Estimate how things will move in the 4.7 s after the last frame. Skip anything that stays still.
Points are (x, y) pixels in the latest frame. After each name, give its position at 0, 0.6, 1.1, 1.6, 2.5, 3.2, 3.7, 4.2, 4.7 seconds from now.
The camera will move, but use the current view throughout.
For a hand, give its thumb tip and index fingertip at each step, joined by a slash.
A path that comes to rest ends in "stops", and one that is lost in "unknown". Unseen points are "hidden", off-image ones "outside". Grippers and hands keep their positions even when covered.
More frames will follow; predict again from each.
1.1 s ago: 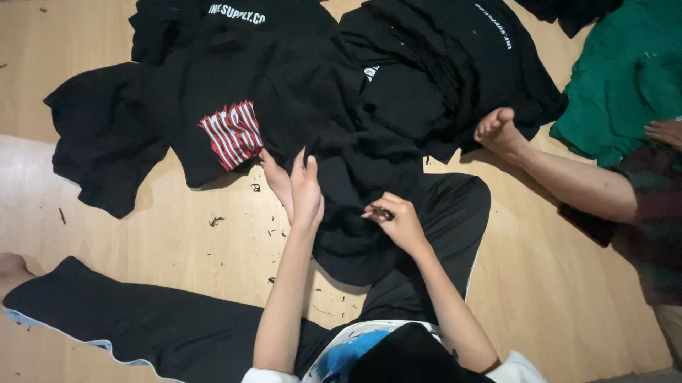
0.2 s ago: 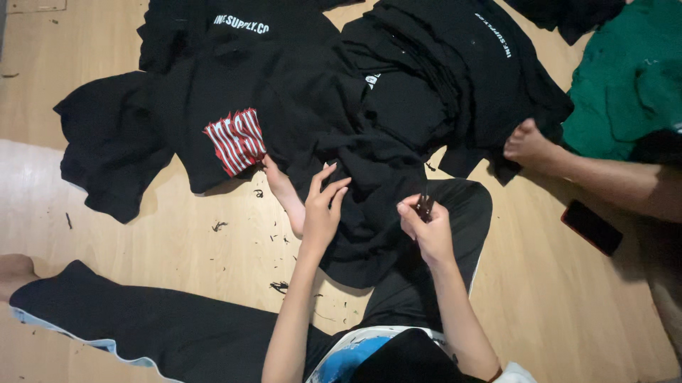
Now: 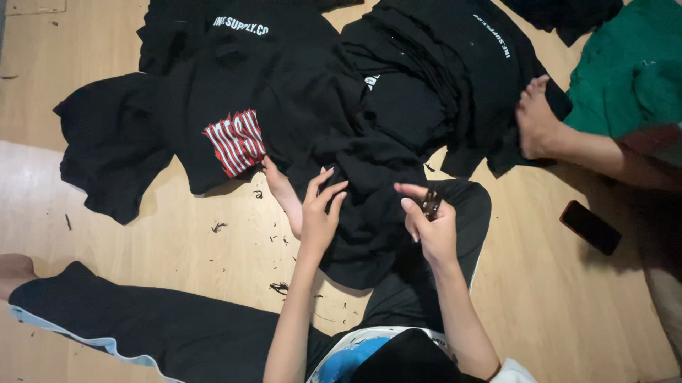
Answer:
black thread snips: (430, 203) (409, 210) (393, 215) (400, 205) (424, 191) (421, 219) (443, 220) (452, 205) hidden
left hand: (343, 198)/(348, 186) (346, 209)/(339, 191) (325, 211)/(331, 215) (323, 208)/(326, 203) (279, 217)/(290, 217) (362, 229)/(356, 219) (333, 215)/(297, 186) (351, 214)/(348, 212) (366, 238)/(367, 219)
right hand: (403, 205)/(402, 196) (379, 206)/(392, 182) (369, 224)/(375, 205) (370, 209)/(374, 212) (404, 199)/(403, 193) (399, 220)/(398, 222) (422, 228)/(422, 231) (439, 215)/(431, 188) (368, 232)/(368, 224)

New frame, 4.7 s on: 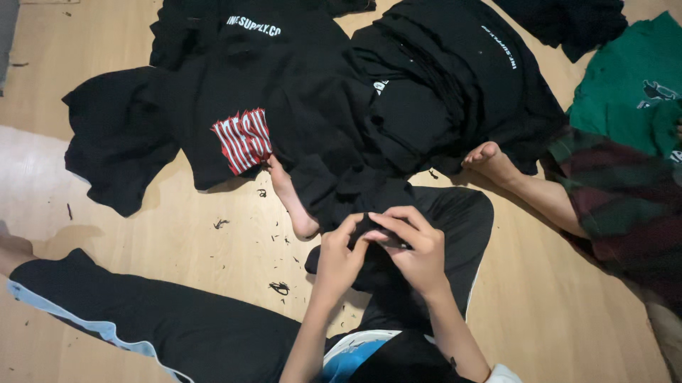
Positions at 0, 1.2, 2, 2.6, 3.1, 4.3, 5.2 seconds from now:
black thread snips: hidden (437, 224) (422, 254) (428, 247) (423, 248) (410, 240) (411, 239)
left hand: (371, 240)/(372, 221) (372, 236)/(378, 246) (349, 241)/(385, 226) (390, 252)/(385, 246) (390, 256)/(377, 280) (392, 252)/(391, 271) (385, 251)/(396, 241)
right hand: (373, 234)/(374, 225) (415, 217)/(407, 218) (396, 250)/(406, 233) (405, 255)/(410, 225) (409, 256)/(410, 237) (413, 245)/(411, 235) (411, 251)/(415, 236)

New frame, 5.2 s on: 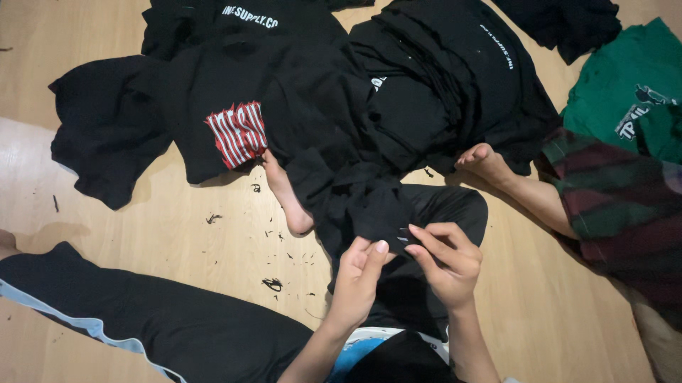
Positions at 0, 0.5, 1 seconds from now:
left hand: (385, 249)/(396, 239) (388, 249)/(397, 247) (392, 251)/(399, 253)

